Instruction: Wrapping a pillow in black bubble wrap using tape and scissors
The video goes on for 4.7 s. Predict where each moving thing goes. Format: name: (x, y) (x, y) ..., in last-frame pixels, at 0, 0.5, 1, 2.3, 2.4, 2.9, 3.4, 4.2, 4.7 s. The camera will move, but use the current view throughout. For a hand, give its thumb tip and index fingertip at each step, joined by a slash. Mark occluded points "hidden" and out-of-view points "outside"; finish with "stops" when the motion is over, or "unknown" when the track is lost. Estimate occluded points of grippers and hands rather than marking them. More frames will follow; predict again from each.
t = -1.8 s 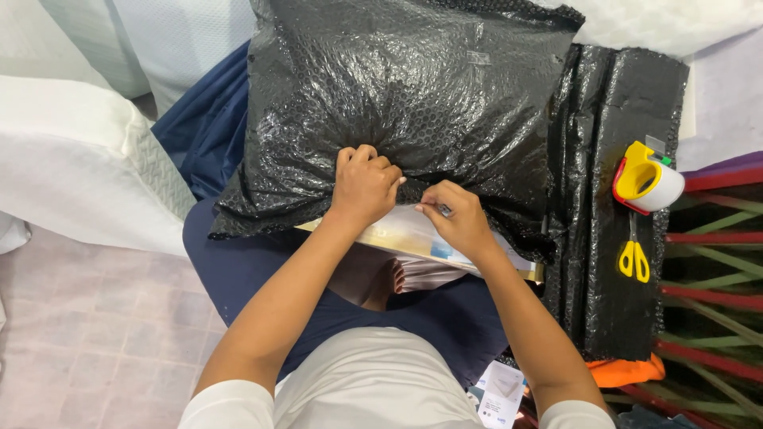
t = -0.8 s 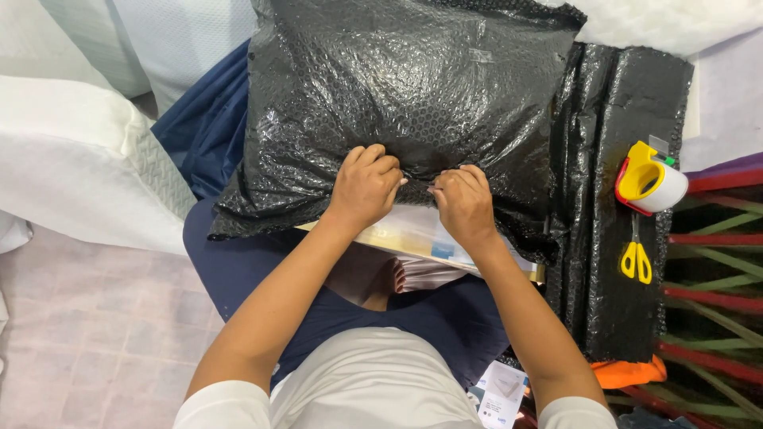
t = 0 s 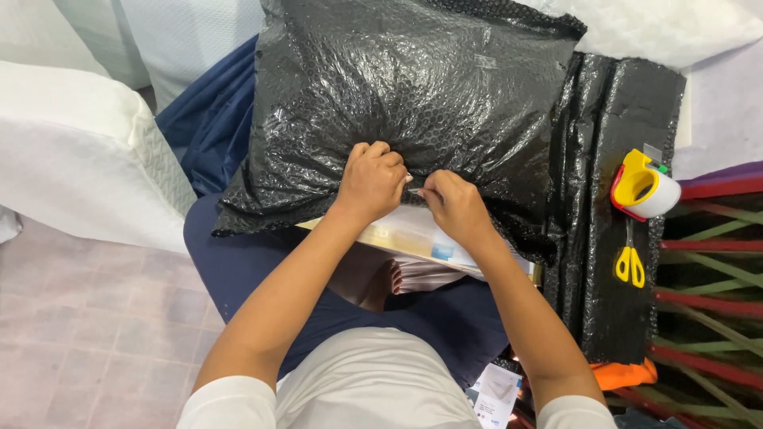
pillow wrapped in black bubble wrap: (403, 110) (400, 109) (399, 109) (401, 109) (400, 108) (411, 94) (421, 96) (426, 101) (430, 103)
piece of clear tape: (417, 191) (412, 176) (412, 172) (416, 172) (423, 170) (428, 166) (449, 185) stops
left hand: (407, 174)/(400, 176) (403, 172)/(399, 175) (403, 172)/(397, 175) (406, 177)/(400, 155) (405, 177)/(399, 155) (415, 181)/(404, 156) (422, 182)/(413, 159) (408, 181)/(396, 178) (449, 203)/(467, 187)
right hand: (426, 191)/(427, 192) (425, 180)/(425, 179) (422, 178)/(426, 173) (428, 169)/(455, 160) (443, 159)/(466, 158) (435, 170)/(456, 171) (510, 238)/(522, 222) (522, 238)/(534, 236) (534, 251)/(537, 248)

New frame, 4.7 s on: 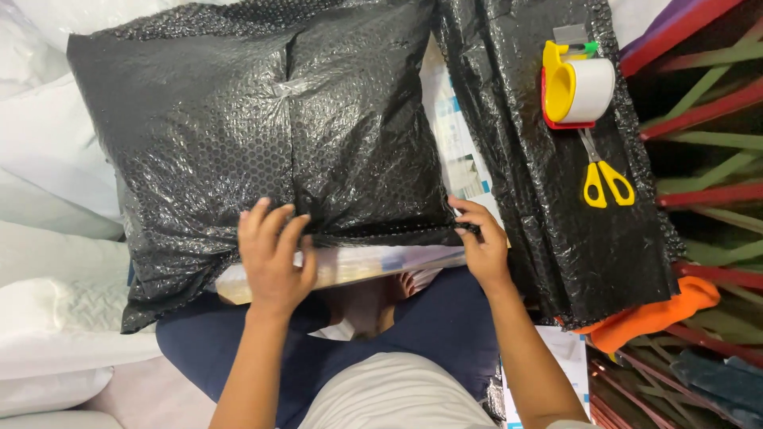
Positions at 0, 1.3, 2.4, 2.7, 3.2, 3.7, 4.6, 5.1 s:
yellow and red tape dispenser: (576, 87) (576, 87) (460, 220) (438, 278) (424, 307) (416, 305) (416, 304) (412, 313)
left hand: (308, 234)/(310, 214) (423, 220)/(406, 201) (452, 227)/(433, 168) (448, 274)/(436, 211) (438, 291)/(443, 248) (429, 281)/(436, 255) (435, 291)/(441, 258) (433, 306)/(434, 263)
right hand: (456, 221)/(453, 219) (550, 148)/(612, 130) (459, 283)/(498, 250) (492, 278)/(499, 239) (448, 270)/(455, 273) (447, 263)/(453, 267) (457, 242)/(464, 250) (450, 257)/(455, 258)

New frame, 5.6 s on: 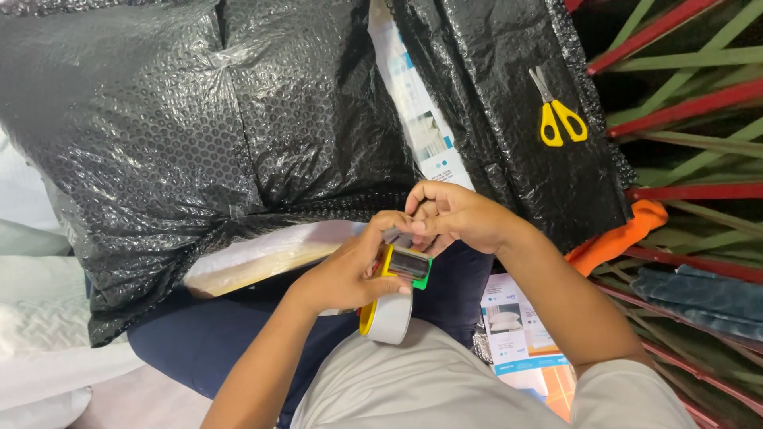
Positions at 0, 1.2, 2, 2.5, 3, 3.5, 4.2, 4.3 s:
yellow and red tape dispenser: (392, 294) (382, 275) (377, 272) (366, 280) (362, 291) stops
yellow-handled scissors: (557, 112) (557, 112) (585, 96) (470, 220) (451, 241) (445, 236) stops
left hand: (404, 289)/(398, 238) (393, 269)/(407, 213) (387, 264)/(399, 199) (381, 274)/(392, 206) (376, 283)/(391, 214) stops
right hand: (417, 226)/(412, 214) (523, 141)/(537, 137) (581, 117)/(603, 107) (478, 237)/(469, 231) (471, 262)/(468, 258) (464, 252)/(467, 245) (463, 245)/(476, 241) (463, 244)/(476, 240)

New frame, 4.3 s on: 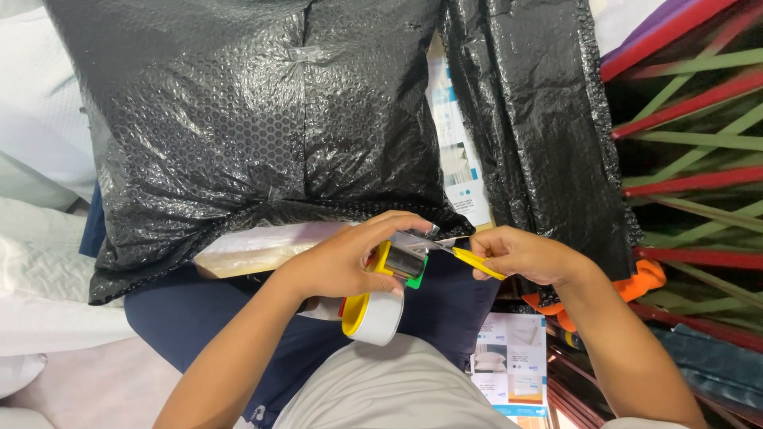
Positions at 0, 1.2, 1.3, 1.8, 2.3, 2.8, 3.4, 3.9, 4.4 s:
yellow and red tape dispenser: (380, 296) (384, 296) (385, 296) (385, 296) (385, 295) (388, 286) (440, 253) (449, 221) (572, 106)
yellow-handled scissors: (463, 256) (458, 257) (458, 257) (458, 256) (457, 256) (464, 258) (596, 196) (602, 188) (602, 188)
piece of clear tape: hidden hidden hidden hidden hidden (433, 221) (434, 163) (397, 140) (359, 184)
left hand: (398, 294)/(424, 227) (401, 300)/(430, 233) (400, 299)/(429, 233) (401, 300)/(430, 234) (403, 300)/(431, 233) (404, 289)/(427, 216) (449, 247)/(428, 163) (431, 214)/(385, 143) (350, 210)/(355, 182)
right hand: (476, 272)/(489, 270) (472, 275)/(480, 272) (471, 274)/(480, 272) (471, 274)/(479, 272) (470, 273)/(476, 271) (482, 275)/(484, 268) (587, 214)/(607, 209) (463, 265)/(463, 259) (585, 108)/(586, 118)

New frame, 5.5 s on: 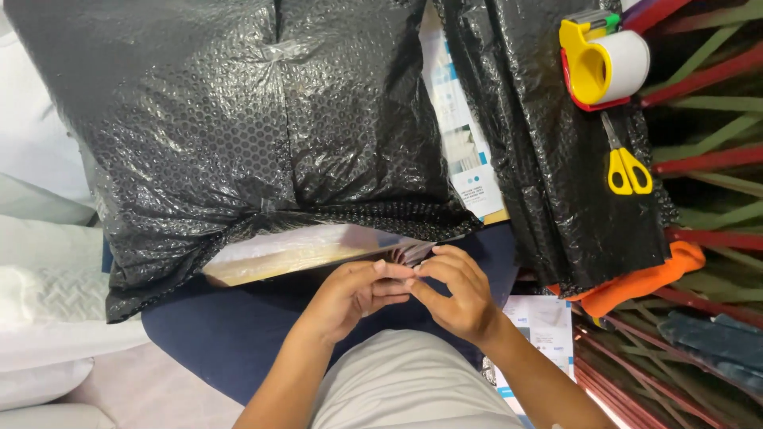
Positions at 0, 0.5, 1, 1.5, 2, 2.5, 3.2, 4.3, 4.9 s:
pillow wrapped in black bubble wrap: (244, 107) (244, 107) (225, 108) (237, 112) (232, 115) stops
piece of clear tape: (416, 272) (500, 251) (465, 165) (470, 142) (462, 137) (436, 129) (435, 125) (427, 123) (407, 126)
left hand: (379, 261)/(408, 273) (392, 248)/(390, 228) (402, 208)/(394, 172) (390, 167)/(378, 164) (410, 146)/(405, 114) (395, 137)/(384, 124) (389, 114)/(387, 107) (391, 124)/(390, 120) (390, 122)/(389, 119)
right hand: (408, 274)/(410, 281) (482, 253)/(504, 255) (461, 175)/(494, 161) (451, 147)/(477, 144) (438, 140)/(463, 134) (415, 130)/(440, 124) (406, 139)/(444, 123) (404, 134)/(431, 120) (415, 126)/(416, 119)

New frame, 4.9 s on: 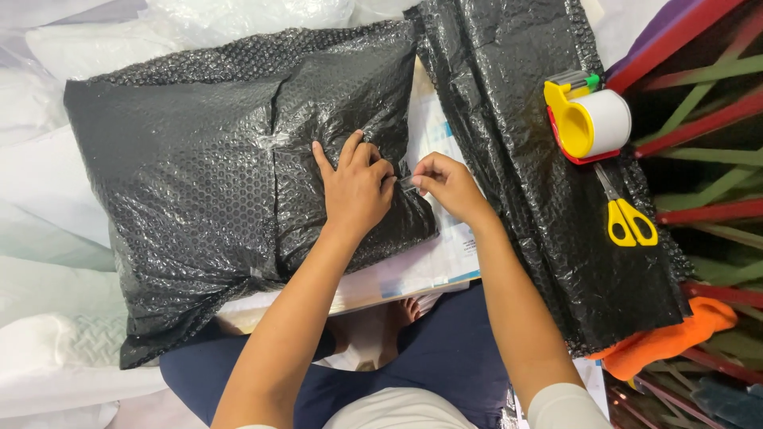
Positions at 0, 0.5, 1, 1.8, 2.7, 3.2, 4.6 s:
pillow wrapped in black bubble wrap: (243, 181) (245, 178) (253, 179) (249, 179) (245, 186) (242, 187) (239, 197)
left hand: (388, 181)/(386, 178) (389, 181)/(387, 179) (394, 188)/(390, 150) (390, 186)/(381, 130) (388, 187)/(383, 129) (389, 185)/(385, 129) (157, 275)/(143, 264)
right hand: (414, 182)/(416, 176) (407, 184)/(405, 175) (404, 188)/(402, 178) (401, 178)/(414, 164) (402, 206)/(399, 190) (404, 212)/(408, 188) (402, 230)/(411, 163)

